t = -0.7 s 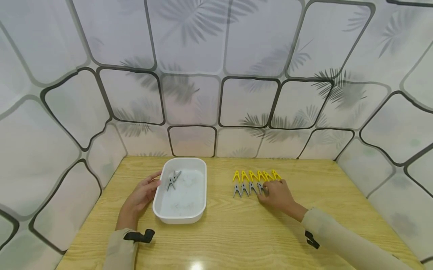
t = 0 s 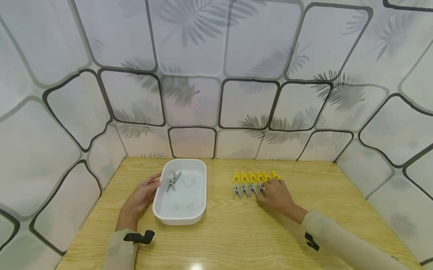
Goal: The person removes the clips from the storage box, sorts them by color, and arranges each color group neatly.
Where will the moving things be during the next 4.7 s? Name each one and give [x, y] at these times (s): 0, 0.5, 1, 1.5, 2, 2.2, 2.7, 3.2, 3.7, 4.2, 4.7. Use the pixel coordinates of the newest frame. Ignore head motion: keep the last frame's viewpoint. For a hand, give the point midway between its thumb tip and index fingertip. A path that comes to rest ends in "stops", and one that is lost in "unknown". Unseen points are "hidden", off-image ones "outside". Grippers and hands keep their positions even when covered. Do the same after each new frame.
right hand: [260, 191] [255, 189] [236, 178] [203, 168] [179, 173] [175, 175] [176, 178] [175, 176] [182, 177] [187, 178] [186, 182]

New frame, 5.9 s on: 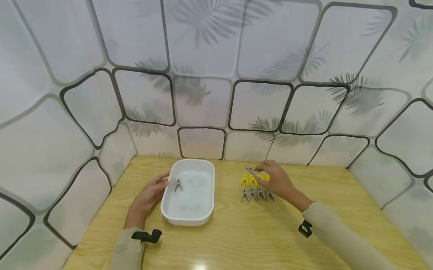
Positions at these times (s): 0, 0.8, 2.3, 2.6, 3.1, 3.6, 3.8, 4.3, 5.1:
gray clothespin: [252, 171] [280, 175] [279, 188] [280, 191] [278, 193] [277, 193] [277, 193] [277, 193] hidden
right hand: [255, 174] [282, 180] [280, 193] [280, 197] [278, 198] [277, 199] [277, 200] [278, 201] [258, 182]

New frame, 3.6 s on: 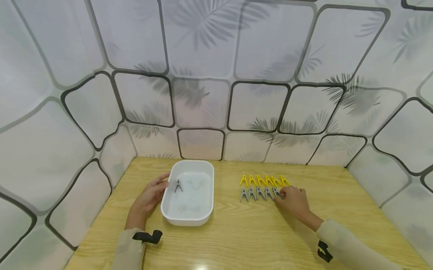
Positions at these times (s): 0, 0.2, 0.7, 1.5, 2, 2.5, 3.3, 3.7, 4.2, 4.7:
right hand: [276, 198] [276, 199] [277, 200] [257, 182] [208, 175] [182, 182] [179, 188] [186, 184] [187, 187] [185, 183]

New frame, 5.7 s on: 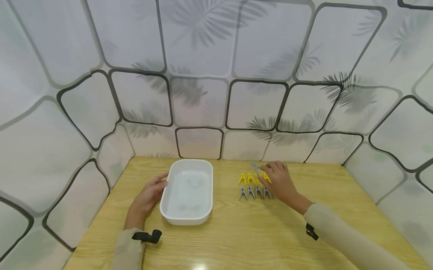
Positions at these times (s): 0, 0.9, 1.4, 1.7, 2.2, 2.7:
gray clothespin: [256, 167] [284, 178] [285, 186] [285, 189] stops
right hand: [258, 173] [284, 183] [287, 193] [286, 195] stops

